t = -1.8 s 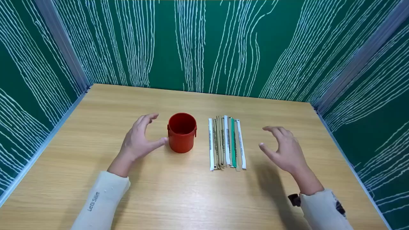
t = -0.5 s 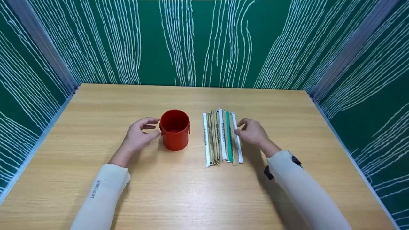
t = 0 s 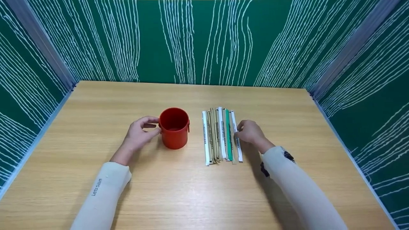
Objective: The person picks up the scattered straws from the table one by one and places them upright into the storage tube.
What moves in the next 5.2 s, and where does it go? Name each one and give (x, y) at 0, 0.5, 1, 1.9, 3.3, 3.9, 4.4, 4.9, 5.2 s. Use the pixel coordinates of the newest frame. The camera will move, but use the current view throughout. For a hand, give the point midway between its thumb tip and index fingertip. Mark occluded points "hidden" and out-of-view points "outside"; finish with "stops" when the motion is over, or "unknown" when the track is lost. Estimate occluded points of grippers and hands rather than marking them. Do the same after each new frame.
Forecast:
white paper-wrapped straw: (236, 136) (237, 135) (238, 136) (236, 105) (202, 101) (194, 113) (188, 120) stops
right hand: (244, 130) (245, 133) (244, 133) (242, 102) (206, 102) (200, 113) (202, 118) (223, 113) (232, 116)

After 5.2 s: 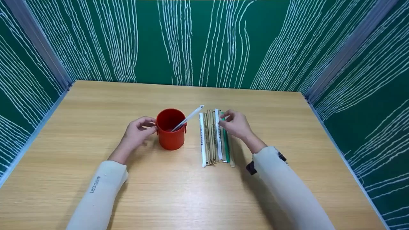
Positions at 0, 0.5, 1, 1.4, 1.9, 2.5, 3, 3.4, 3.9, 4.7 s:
brown paper-wrapped straw: (229, 141) (229, 141) (229, 140) (230, 140) (232, 141) (233, 135) (231, 122) (225, 110) (217, 101) (200, 110)
right hand: (228, 118) (235, 126) (237, 131) (238, 131) (238, 131) (238, 125) (237, 111) (235, 102) (229, 96) (212, 105)

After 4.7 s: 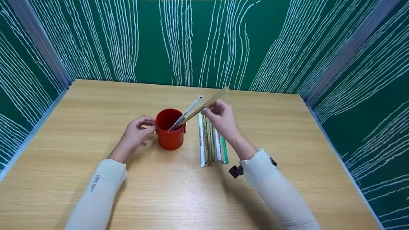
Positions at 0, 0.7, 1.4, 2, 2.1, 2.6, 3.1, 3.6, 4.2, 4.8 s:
brown paper-wrapped straw: (199, 110) (187, 122) stops
green wrapped straw: (224, 143) (224, 143) (224, 143) (224, 143) (224, 143) (225, 137) (227, 138) (228, 138) (230, 137) (229, 130)
right hand: (212, 105) (207, 118) (222, 118) (228, 125) (229, 126) (230, 131) (233, 132) (234, 132) (235, 132) (234, 124)

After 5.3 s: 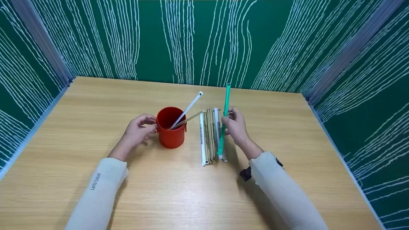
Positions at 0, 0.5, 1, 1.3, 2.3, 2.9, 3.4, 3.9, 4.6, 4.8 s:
green wrapped straw: (225, 119) (220, 113) (218, 110) (219, 108) (191, 121) (184, 124) stops
right hand: (232, 115) (227, 111) (225, 107) (225, 106) (210, 115) (230, 110) (232, 119) (231, 128) (233, 133) (234, 133)

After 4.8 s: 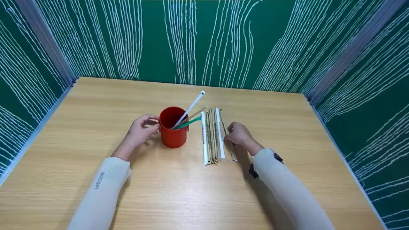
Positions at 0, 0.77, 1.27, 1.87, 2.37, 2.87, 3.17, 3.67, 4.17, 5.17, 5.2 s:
brown paper-wrapped straw: (227, 135) (229, 131) (224, 125) (219, 112) (220, 100) (220, 101) (215, 106) (206, 114) (185, 121) stops
right hand: (235, 133) (235, 128) (231, 126) (225, 115) (221, 108) (224, 102) (219, 106) (210, 116) (216, 117) (234, 125) (234, 126)

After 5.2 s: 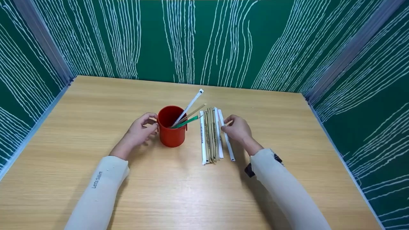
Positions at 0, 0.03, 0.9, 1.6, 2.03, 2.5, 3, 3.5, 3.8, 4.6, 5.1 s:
white paper-wrapped straw: (226, 135) (226, 135) (226, 134) (225, 134) (223, 133) (222, 127) (220, 112) (217, 107) (215, 105) (214, 99) (212, 97)
right hand: (232, 124) (232, 125) (234, 132) (235, 134) (233, 131) (233, 123) (233, 111) (230, 108) (229, 106) (228, 101) (229, 98)

